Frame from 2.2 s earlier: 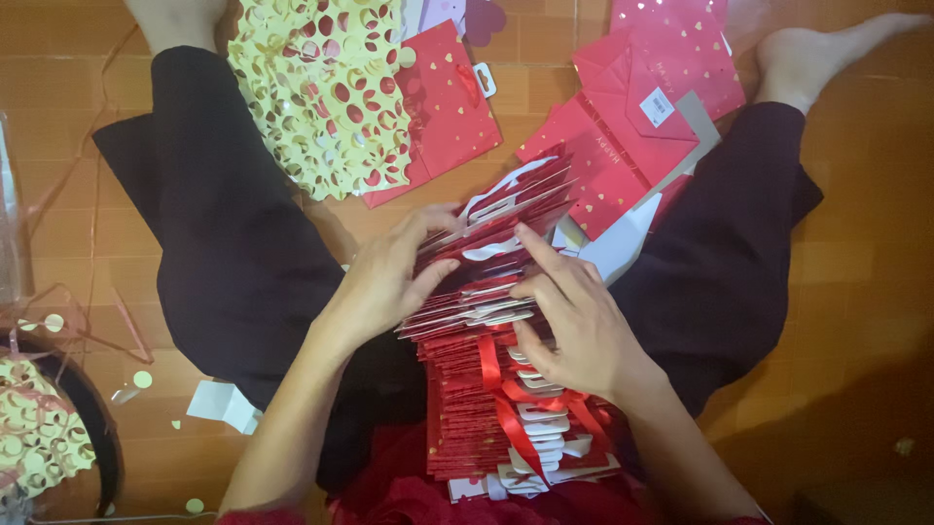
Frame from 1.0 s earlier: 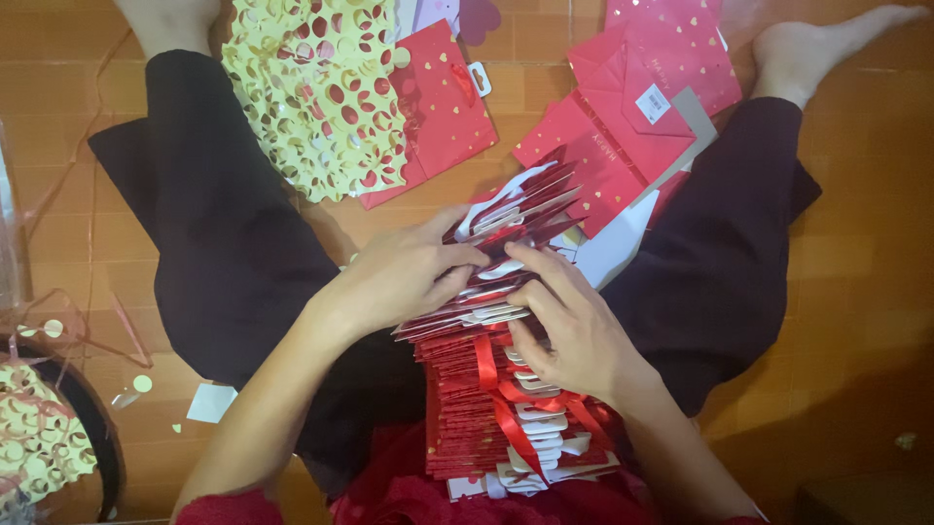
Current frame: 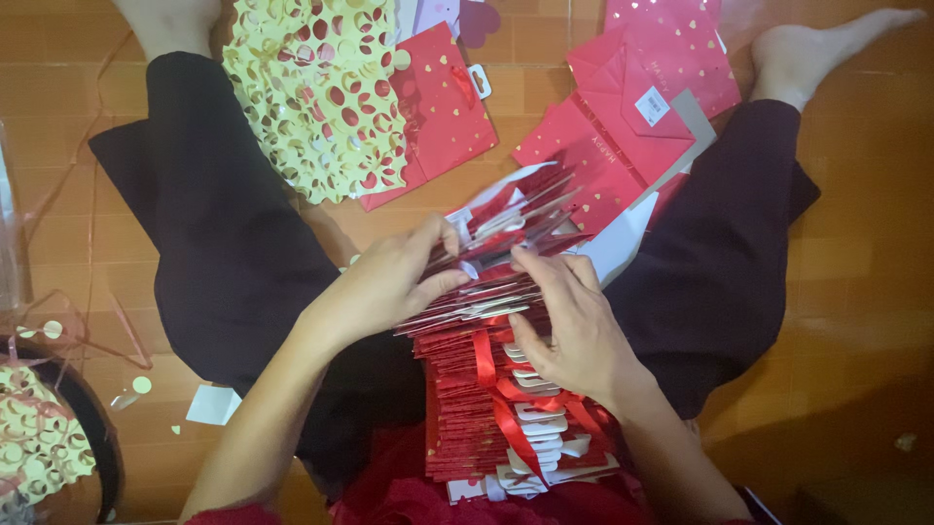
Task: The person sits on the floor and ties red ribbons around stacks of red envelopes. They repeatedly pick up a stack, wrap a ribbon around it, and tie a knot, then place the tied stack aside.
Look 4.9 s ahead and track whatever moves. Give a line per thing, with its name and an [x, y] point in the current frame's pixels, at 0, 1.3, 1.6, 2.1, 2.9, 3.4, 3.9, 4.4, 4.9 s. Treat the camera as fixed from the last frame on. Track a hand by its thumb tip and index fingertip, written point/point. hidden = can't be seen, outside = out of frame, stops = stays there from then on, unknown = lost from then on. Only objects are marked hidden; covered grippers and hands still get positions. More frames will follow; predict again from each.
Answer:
left hand: [463, 276]/[446, 249] [429, 257]/[467, 234] [438, 259]/[467, 250] [434, 244]/[443, 230] [464, 279]/[468, 219] [463, 264]/[460, 191] [471, 274]/[460, 188] [453, 260]/[455, 192] [448, 250]/[452, 191]
right hand: [517, 320]/[523, 248] [520, 309]/[518, 279] [519, 310]/[520, 282] [518, 308]/[514, 275] [544, 296]/[525, 280] [544, 315]/[531, 303] [545, 315]/[529, 284] [536, 320]/[521, 283] [526, 331]/[521, 274]

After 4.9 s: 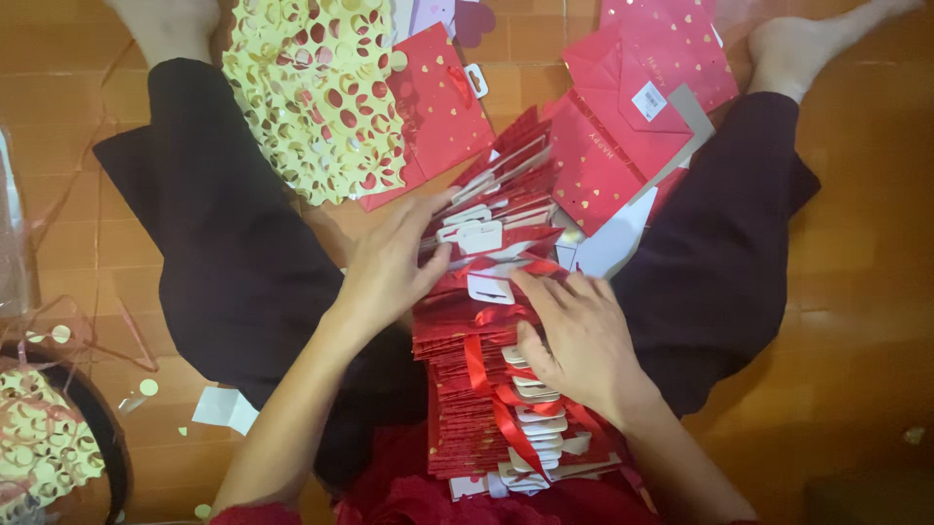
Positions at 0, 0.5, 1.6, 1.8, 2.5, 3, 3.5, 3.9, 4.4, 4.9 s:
red gift bag with gold hearts: [493, 296] [494, 295] [661, 126] [621, 127] stops
left hand: [446, 248]/[448, 190] [452, 248]/[446, 195] [450, 268]/[453, 207] [446, 267]/[448, 209] [455, 272]/[451, 203] [444, 249]/[442, 196] [449, 273]/[441, 198] [453, 280]/[440, 184] [438, 283]/[442, 185] [445, 269]/[450, 194]
right hand: [525, 328]/[519, 272] [514, 329]/[507, 279] [685, 228]/[676, 211] [615, 256]/[598, 237] [520, 320]/[510, 288] [518, 332]/[512, 312] [514, 323]/[503, 274] [510, 320]/[502, 256] [514, 326]/[503, 276] [525, 307]/[515, 292]

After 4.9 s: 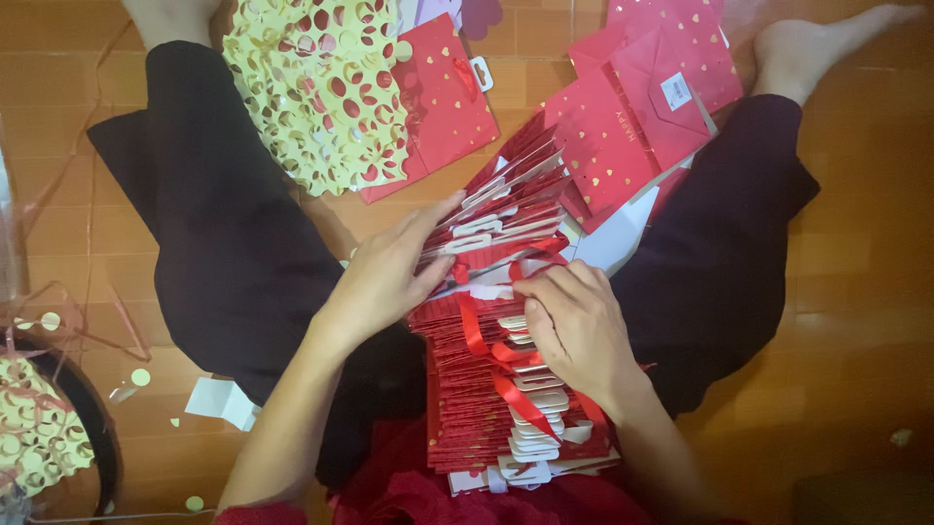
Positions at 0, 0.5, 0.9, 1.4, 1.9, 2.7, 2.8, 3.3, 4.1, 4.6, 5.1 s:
left hand: [451, 264]/[457, 188] [440, 269]/[461, 259] [463, 286]/[471, 244] [463, 300]/[480, 246] [460, 250]/[474, 238] [454, 278]/[463, 262] [460, 269]/[464, 255] [446, 265]/[443, 249] [481, 296]/[451, 283] [472, 274]/[468, 253] [480, 289]/[468, 255]
right hand: [531, 302]/[520, 287] [554, 294]/[548, 281] [556, 307]/[540, 298] [554, 314]/[531, 287] [550, 315]/[525, 274] [520, 315]/[514, 255] [522, 314]/[516, 278] [525, 316]/[513, 285] [532, 298]/[526, 248] [552, 297]/[537, 271] [554, 303]/[541, 279]

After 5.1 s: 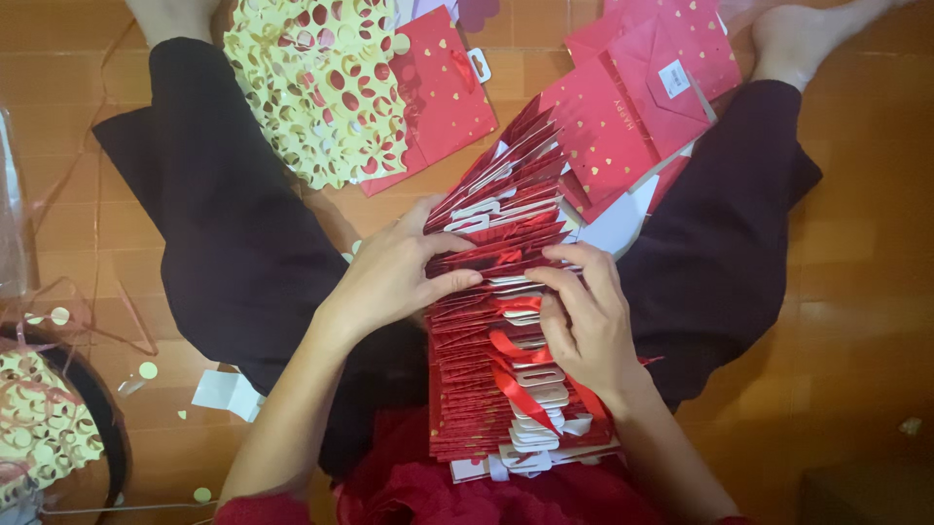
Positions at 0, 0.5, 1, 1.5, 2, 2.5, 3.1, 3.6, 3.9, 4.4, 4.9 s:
stack of red gift bags with ribbon handles: [508, 302] [510, 301] [508, 300] [509, 301] [512, 303] [514, 317] [517, 321] stops
left hand: [478, 284]/[466, 250] [474, 269]/[465, 246] [484, 299]/[468, 246] [476, 278]/[468, 245] [491, 309]/[474, 248] [500, 323]/[475, 259] [504, 356]/[487, 279] [508, 350]/[489, 278] [496, 318]/[485, 276] [469, 326]/[490, 281] [495, 321]/[494, 293]
right hand: [551, 297]/[538, 273] [556, 316]/[542, 314] [576, 301]/[563, 296] [567, 325]/[559, 326] [565, 329]/[551, 310] [545, 370]/[537, 353] [549, 392]/[541, 384] [549, 392]/[538, 384] [546, 411]/[534, 398] [561, 391]/[566, 361] [526, 384]/[545, 330]

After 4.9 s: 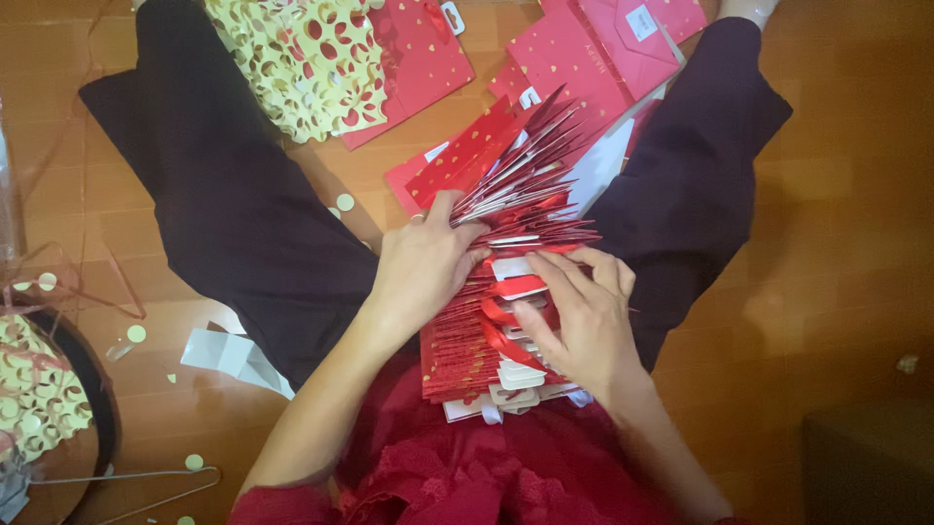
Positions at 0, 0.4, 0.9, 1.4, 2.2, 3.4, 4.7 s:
left hand: [485, 257]/[483, 230] [473, 236]/[475, 215] [462, 202]/[457, 177] [484, 298]/[467, 197] [472, 263]/[470, 201] [492, 305]/[483, 190] [443, 245]/[486, 190]
right hand: [518, 311]/[533, 256] [493, 339]/[502, 288] [514, 330]/[538, 272] [533, 315]/[539, 284] [526, 342]/[526, 325] [535, 282]/[537, 266] [557, 266]/[544, 259]

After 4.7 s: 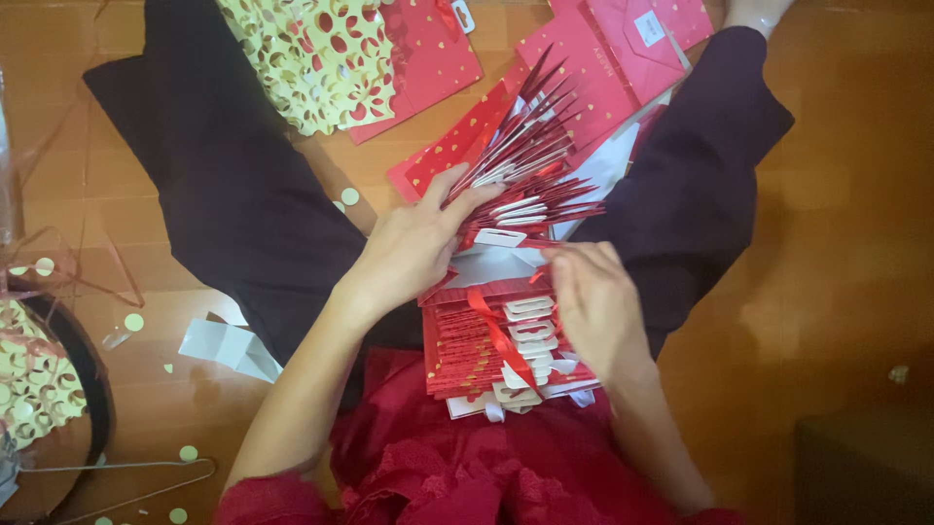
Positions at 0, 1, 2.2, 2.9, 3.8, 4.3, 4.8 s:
right hand: [562, 260]/[550, 254] [500, 286]/[497, 258] [581, 268]/[567, 252] [521, 318]/[490, 294] [538, 288]/[520, 256] [571, 281]/[552, 256] [574, 273]/[566, 254]

